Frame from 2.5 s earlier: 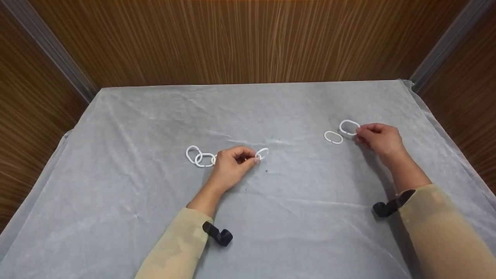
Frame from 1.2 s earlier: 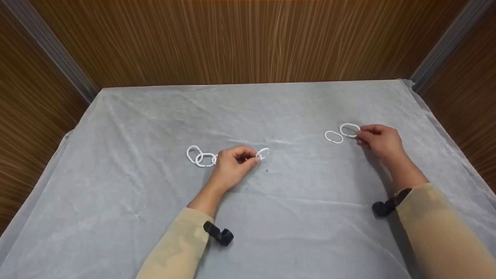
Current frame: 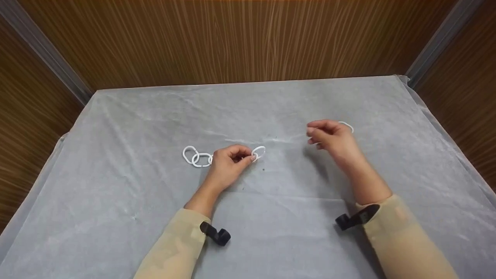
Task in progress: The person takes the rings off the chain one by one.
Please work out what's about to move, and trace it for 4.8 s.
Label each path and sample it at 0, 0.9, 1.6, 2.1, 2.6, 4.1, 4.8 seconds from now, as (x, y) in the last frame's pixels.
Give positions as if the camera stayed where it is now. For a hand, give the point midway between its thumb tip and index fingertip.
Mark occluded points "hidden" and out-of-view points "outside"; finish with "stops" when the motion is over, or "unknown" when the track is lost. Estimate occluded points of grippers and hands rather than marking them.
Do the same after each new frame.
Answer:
white oval plastic ring: (259, 152) (257, 151) (258, 152) (260, 152) (260, 153) (265, 144) (265, 144)
right hand: (312, 127) (277, 144) (270, 152) (269, 155) (269, 156) (275, 148) (275, 148)

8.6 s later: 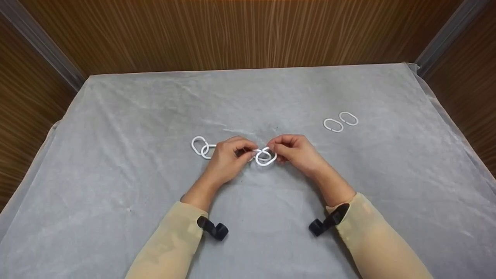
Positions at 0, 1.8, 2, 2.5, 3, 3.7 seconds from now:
white oval plastic ring: (260, 154) hidden (261, 154) (260, 154) (259, 154) (251, 142)

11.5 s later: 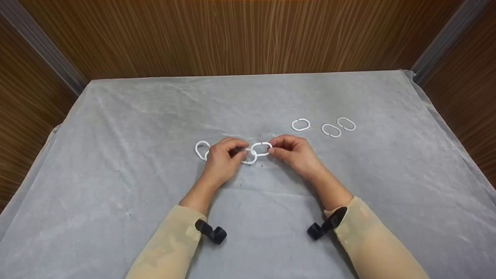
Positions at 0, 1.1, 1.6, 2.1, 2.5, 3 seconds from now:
white plastic ring chain: (208, 153) (224, 152) (224, 152) (227, 151) (227, 151) (231, 151)

